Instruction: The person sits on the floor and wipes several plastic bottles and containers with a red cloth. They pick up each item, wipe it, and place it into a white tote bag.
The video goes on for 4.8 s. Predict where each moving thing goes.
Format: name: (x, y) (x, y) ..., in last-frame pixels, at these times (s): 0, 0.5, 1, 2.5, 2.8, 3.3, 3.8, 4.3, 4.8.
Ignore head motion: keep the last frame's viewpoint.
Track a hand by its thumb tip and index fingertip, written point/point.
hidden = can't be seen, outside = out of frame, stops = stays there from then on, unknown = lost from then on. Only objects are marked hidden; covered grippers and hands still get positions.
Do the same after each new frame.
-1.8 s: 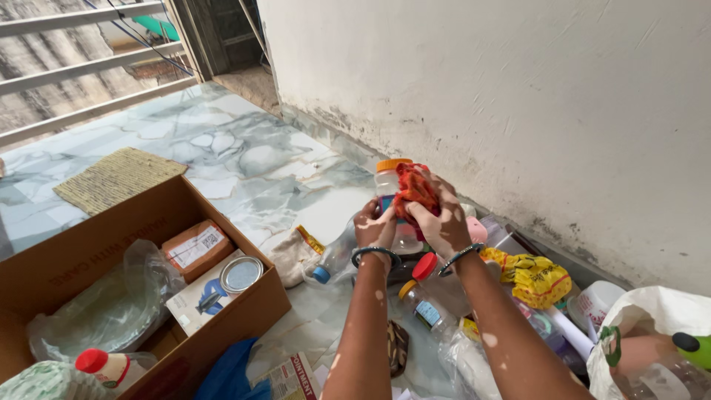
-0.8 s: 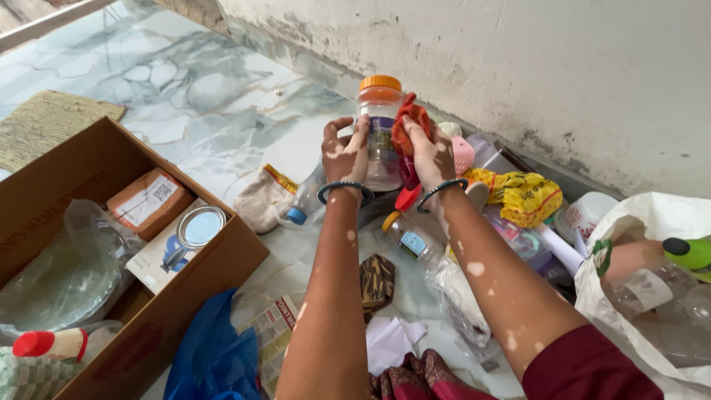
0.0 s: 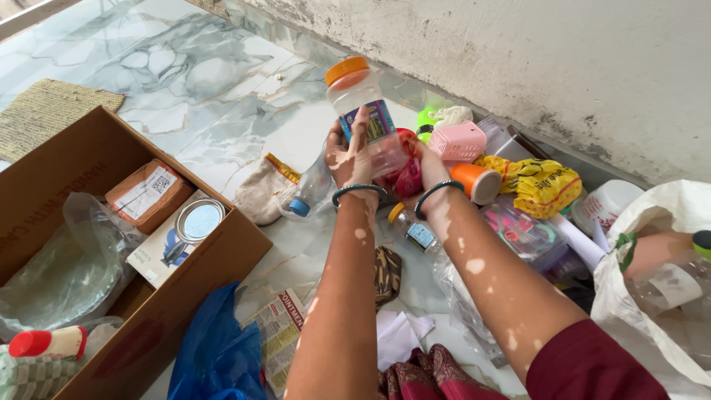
clear jar with orange lid and purple-blue label: (367, 118) (343, 198) (352, 212) (341, 233) (336, 233) (341, 241) (340, 228) (343, 236) (338, 234)
red-orange patterned cloth: (404, 164) (376, 229) (381, 229) (364, 205) (319, 213) (348, 220) (323, 229) (358, 203) (337, 223)
left hand: (361, 119)/(350, 120) (355, 211)/(333, 194) (354, 228)/(342, 200) (332, 252)/(313, 227) (339, 256)/(306, 224) (337, 261)/(319, 236) (329, 258)/(312, 231) (339, 253)/(309, 229) (334, 257)/(316, 230)
right hand: (410, 139)/(391, 139) (372, 221)/(373, 215) (374, 226)/(385, 204) (365, 218)/(361, 204) (331, 230)/(316, 209) (357, 236)/(344, 224) (337, 242)/(319, 230) (363, 217)/(352, 198) (352, 239)/(334, 223)

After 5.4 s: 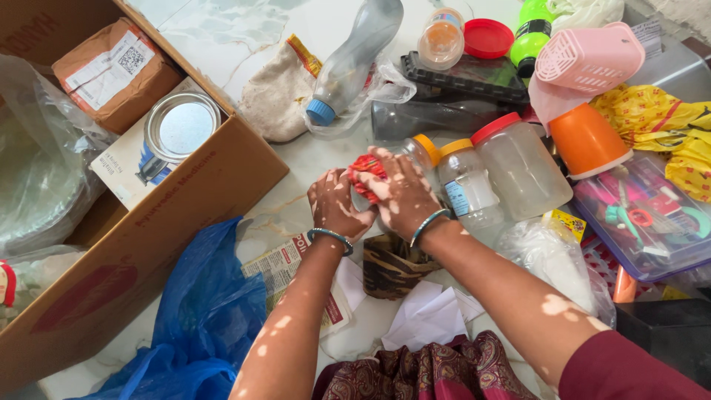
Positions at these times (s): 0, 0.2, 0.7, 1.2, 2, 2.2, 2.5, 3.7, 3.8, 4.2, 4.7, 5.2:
clear jar with orange lid and purple-blue label: (394, 173) (386, 178) (404, 164) (390, 162) (374, 178) (383, 167) (396, 157) (385, 183) (387, 183) (389, 170) (390, 190) (383, 196)
red-orange patterned cloth: (368, 177) (410, 153) (451, 137) (415, 125) (398, 144) (419, 142) (427, 141) (405, 159) (417, 151) (349, 187) (401, 148) (390, 170)
left hand: (375, 205)/(353, 170) (377, 209)/(357, 168) (398, 181)/(391, 134) (400, 182)/(373, 137) (394, 191)/(361, 153) (405, 199)/(351, 139) (410, 194)/(396, 114) (371, 217)/(345, 179) (370, 217)/(345, 178) (361, 209)/(340, 180) (366, 225)/(353, 178) (376, 224)/(357, 180)
right hand: (384, 201)/(363, 174) (422, 179)/(405, 152) (449, 141)/(464, 116) (423, 146)/(411, 109) (404, 170)/(394, 131) (421, 155)/(422, 122) (431, 153)/(434, 121) (420, 186)/(400, 152) (427, 172)/(409, 140) (370, 211)/(341, 178) (416, 172)/(394, 142) (407, 193)/(384, 168)

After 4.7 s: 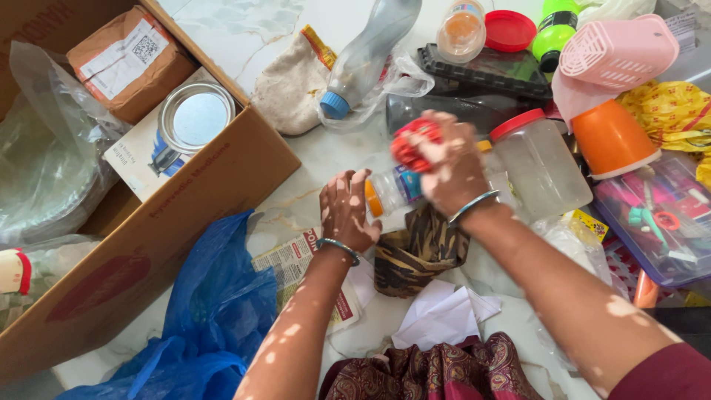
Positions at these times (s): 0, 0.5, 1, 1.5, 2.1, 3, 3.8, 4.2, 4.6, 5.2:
clear jar with orange lid and purple-blue label: (402, 187) (396, 193) (408, 176) (393, 172) (388, 148) (406, 133) (399, 140) (388, 125) (406, 164) (369, 141)
red-orange patterned cloth: (416, 144) (403, 167) (453, 142) (429, 156) (418, 143) (440, 189) (461, 166) (449, 176) (435, 135) (432, 167)
left hand: (377, 222)/(365, 174) (388, 221)/(369, 176) (410, 218)/(403, 151) (398, 191)/(387, 141) (402, 151)/(374, 124) (406, 136)/(380, 114) (402, 146)/(380, 123) (405, 141)/(371, 107) (409, 170)/(396, 131) (344, 131)/(361, 131)
right hand: (431, 169)/(409, 138) (420, 191)/(397, 164) (459, 146)/(458, 112) (438, 166)/(431, 138) (424, 153)/(428, 121) (459, 155)/(414, 163) (465, 142)/(446, 143) (452, 147)/(428, 152) (429, 131)/(435, 114) (438, 145)/(414, 147)

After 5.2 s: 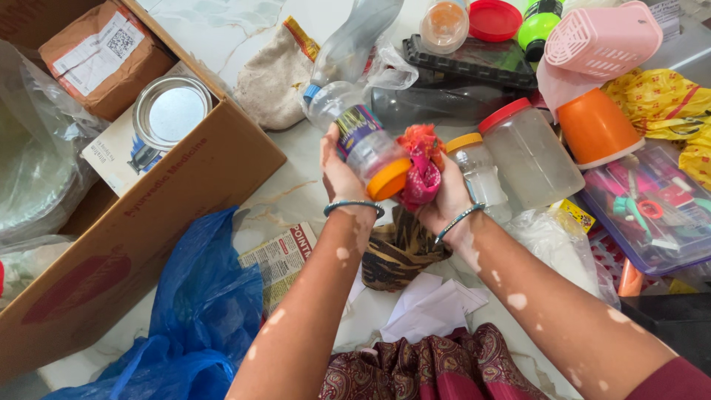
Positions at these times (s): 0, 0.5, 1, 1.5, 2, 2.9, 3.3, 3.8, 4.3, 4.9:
clear jar with orange lid and purple-blue label: (359, 137) (370, 120) (379, 142) (391, 185) (393, 153) (351, 109) (372, 109) (553, 99) outside outside
red-orange patterned cloth: (421, 163) (416, 183) (445, 148) (428, 150) (432, 161) (415, 174) (399, 177) stops
left hand: (333, 127)/(351, 127) (372, 120)/(330, 102) (397, 142)/(350, 114) (409, 217)/(393, 168) (379, 137)/(391, 144) (377, 128)/(324, 108) (397, 120)/(349, 114) (568, 174)/(518, 131) outside outside
right hand: (429, 140)/(404, 142) (423, 160)/(394, 161) (460, 127)/(446, 122) (425, 139)/(417, 132) (436, 138)/(413, 140) (426, 154)/(410, 156) (408, 168)/(433, 104) (591, 180)/(650, 94) outside outside

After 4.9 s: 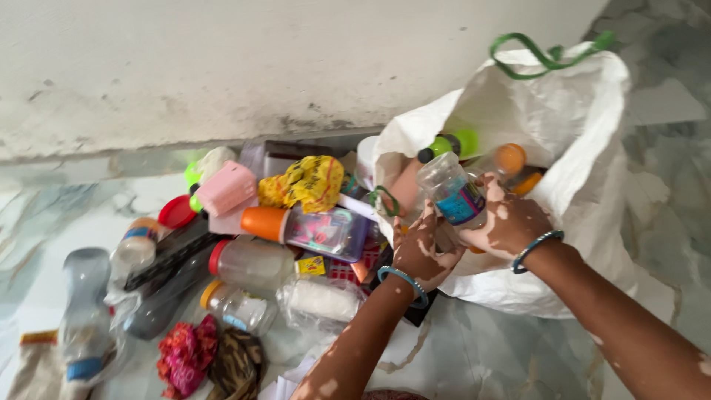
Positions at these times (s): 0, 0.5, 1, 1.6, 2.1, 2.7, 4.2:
clear jar with orange lid and purple-blue label: (455, 197) (470, 196) (486, 211) (486, 211) hidden hidden hidden
red-orange patterned cloth: (187, 356) (187, 356) (187, 356) (187, 356) (181, 345) (179, 352) (195, 265)
left hand: (463, 252)/(425, 200) (461, 254)/(459, 213) (402, 227)/(400, 203) (262, 280)/(255, 260) (170, 352)/(156, 339) (166, 386)/(134, 372) (216, 328)/(170, 342)
right hand: (462, 235)/(492, 174) (464, 232)/(488, 187) (425, 225)/(430, 194) (273, 278)/(262, 253) (182, 351)/(156, 331) (185, 370)/(161, 354) (192, 274)/(185, 255)

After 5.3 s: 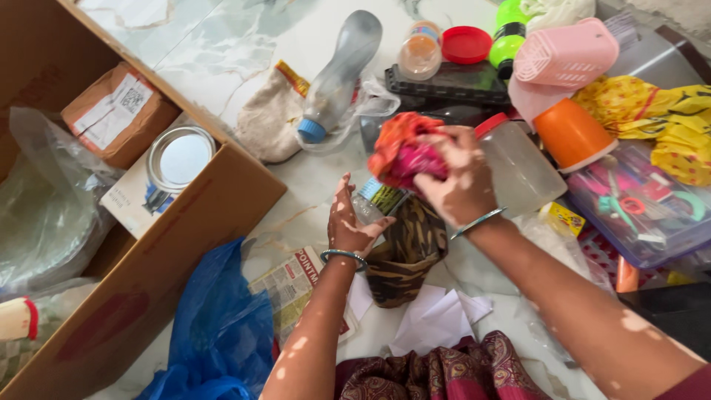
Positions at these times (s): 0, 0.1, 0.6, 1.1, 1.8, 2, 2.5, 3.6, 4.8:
red-orange patterned cloth: (407, 151) (385, 166) (370, 191) (440, 143) (420, 155) (436, 144) (384, 175) (418, 155) (425, 131)
clear jar with yellow lid and blue-green label: (383, 198) (370, 203) (385, 177) (386, 190) (388, 195) (388, 189) (378, 203) (391, 197) (389, 174)
left hand: (389, 219)/(345, 175) (388, 221)/(343, 184) (380, 215)/(361, 194) (381, 227)/(351, 187) (384, 227)/(362, 190) (391, 220)/(351, 184) (381, 227)/(355, 190) (400, 230)/(368, 189) (405, 201)/(369, 161)
right hand: (422, 177)/(421, 141) (396, 202)/(389, 161) (368, 228)/(357, 197) (440, 163)/(439, 138) (430, 180)/(422, 155) (442, 167)/(435, 139) (402, 199)/(387, 174) (430, 176)/(419, 144) (441, 138)/(424, 116)

